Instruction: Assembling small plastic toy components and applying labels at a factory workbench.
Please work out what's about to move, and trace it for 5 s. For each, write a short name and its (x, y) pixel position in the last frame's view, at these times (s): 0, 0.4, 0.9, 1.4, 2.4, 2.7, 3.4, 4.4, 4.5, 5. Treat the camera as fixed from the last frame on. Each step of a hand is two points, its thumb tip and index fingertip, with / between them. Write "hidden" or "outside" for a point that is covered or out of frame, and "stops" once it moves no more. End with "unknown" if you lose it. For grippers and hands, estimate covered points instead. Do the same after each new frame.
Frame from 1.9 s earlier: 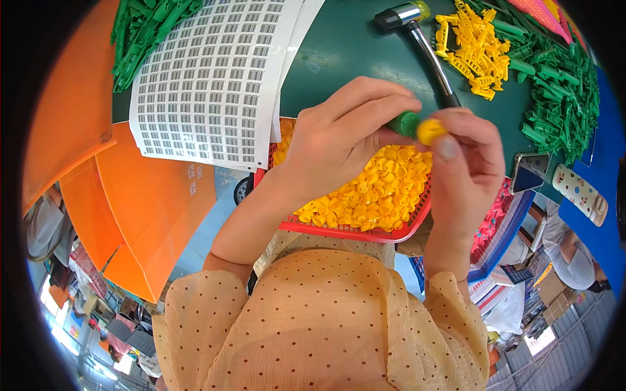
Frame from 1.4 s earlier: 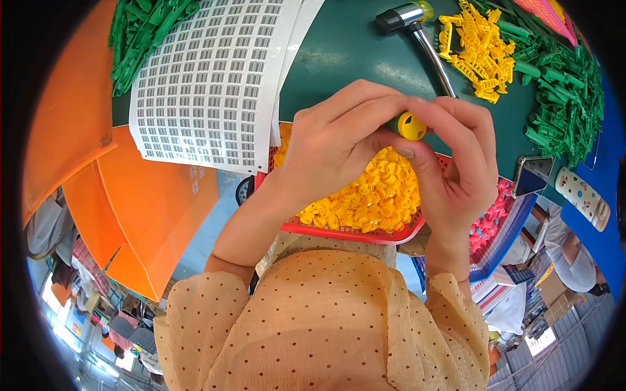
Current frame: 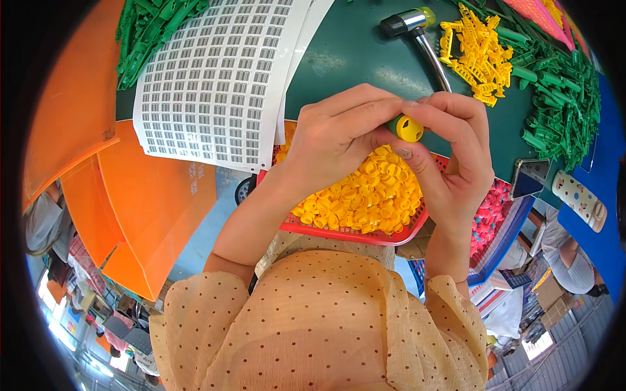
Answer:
green plastic toy body: (393, 125) (394, 125) (395, 124) (392, 121) (415, 161) (455, 231) hidden hidden hidden hidden
round yellow cap: (410, 128) (411, 128) (410, 127) (408, 124) (433, 156) (467, 215) hidden hidden hidden hidden
mallet with black handle: (433, 62) (433, 62) (433, 62) (531, 172) (434, 77) stops
green plastic half shell: hidden hidden hidden hidden hidden hidden (355, 43) (357, 83) (363, 88) (357, 61)
left hand: (388, 129)/(406, 106) (386, 129)/(405, 107) (396, 132)/(411, 108) (394, 129)/(408, 105) (416, 176)/(416, 144) (375, 65)/(367, 45) (343, 80)/(354, 58) (316, 85)/(327, 64) (355, 105)/(363, 75) (357, 105)/(367, 90)
right hand: (395, 142)/(411, 110) (401, 144)/(410, 112) (444, 122)/(460, 91) (476, 192)/(486, 167) (433, 154)/(444, 128) (474, 218)/(477, 207) (482, 66)/(483, 50) (462, 80)/(459, 64) (458, 77)/(457, 65) (474, 75)/(473, 69)

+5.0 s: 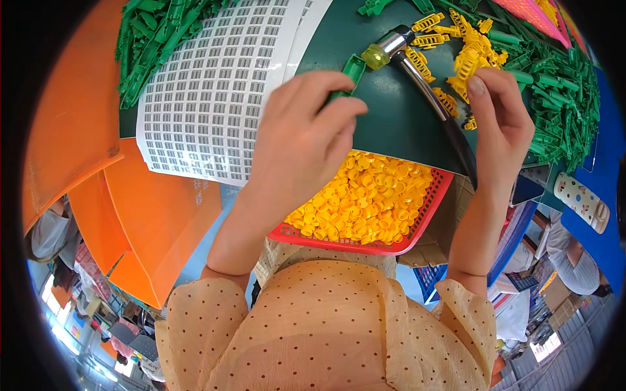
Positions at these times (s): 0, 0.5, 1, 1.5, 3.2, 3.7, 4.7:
green plastic half shell: (347, 78) (343, 85) (343, 85) (335, 124) (347, 123) (350, 126) (368, 186)
yellow ribbed plastic insert: (466, 68) (379, 139) (361, 136) (361, 123) (359, 123) (358, 128) (358, 179)
left hand: (350, 121)/(358, 107) (353, 146)/(350, 130) (347, 148)/(338, 132) (330, 133)/(334, 113) (330, 132)/(335, 126) (334, 140)/(340, 125) (364, 196)/(352, 162)
right hand: (466, 85)/(465, 79) (387, 153)/(391, 112) (380, 158)/(377, 137) (384, 134)/(372, 112) (372, 133)/(370, 118) (377, 138)/(377, 107) (519, 80)/(521, 72)

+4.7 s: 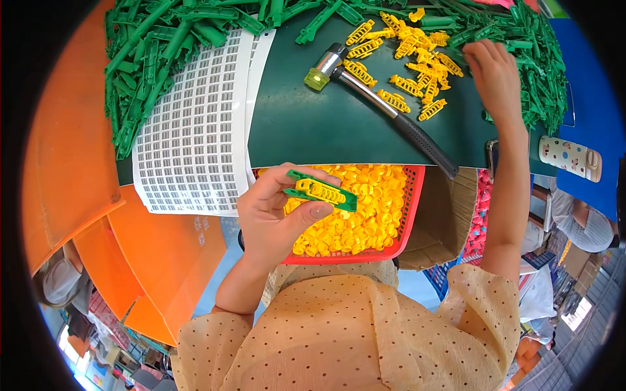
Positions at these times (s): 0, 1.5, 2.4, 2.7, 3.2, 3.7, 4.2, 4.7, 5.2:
green plastic half shell: (325, 194) (327, 184) (309, 208) (308, 220) (318, 177) (312, 169) (308, 159) (308, 158) (306, 175)
yellow ribbed plastic insert: (321, 191) (324, 182) (311, 208) (311, 222) (310, 167) (296, 156) (294, 148) (293, 145) (315, 170)
green plastic half shell: hidden (406, 127) (336, 186) (342, 194) (322, 161) (309, 151) (305, 144) (306, 143) (322, 163)
left hand: (328, 205)/(313, 177) (330, 195)/(325, 160) (320, 228)/(319, 191) (317, 239)/(318, 208) (325, 195)/(313, 162) (314, 181)/(301, 145) (309, 171)/(295, 140) (311, 169)/(295, 139) (328, 184)/(316, 144)
right hand: (469, 59)/(468, 50) (422, 142)/(418, 129) (364, 189)/(331, 181) (369, 207)/(339, 190) (343, 200)/(347, 169) (335, 192)/(340, 163) (328, 183)/(335, 158) (327, 182)/(336, 158) (345, 188)/(347, 156)

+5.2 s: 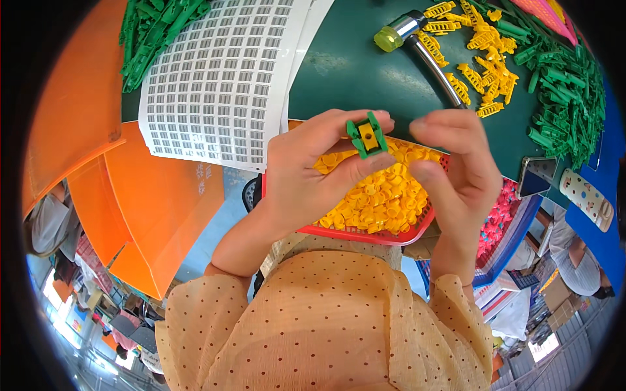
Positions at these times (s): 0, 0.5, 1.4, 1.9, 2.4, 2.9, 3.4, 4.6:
green plastic half shell: (357, 140) (386, 167) (379, 195) (367, 192) (399, 185) (399, 205) (388, 216) (405, 204)
yellow ribbed plastic insert: (368, 136) (394, 163) (379, 190) (370, 188) (407, 185) (408, 205) (398, 217) hidden
green plastic half shell: (378, 131) (404, 163) (394, 186) (379, 185) (404, 174) (403, 194) (390, 204) (408, 197)
left hand: (378, 156)/(376, 108) (378, 177)/(381, 145) (374, 209)/(371, 180) (362, 207)/(359, 179) (400, 211)/(392, 153) (399, 234)/(398, 183) (391, 247)/(386, 194) (399, 202)/(408, 176)
right hand: (400, 165)/(412, 131) (394, 173)/(399, 144) (409, 209)/(415, 184) (384, 206)/(391, 181) (431, 203)/(453, 176) (426, 217)/(453, 198) (399, 229)/(436, 201) (397, 223)/(417, 192)

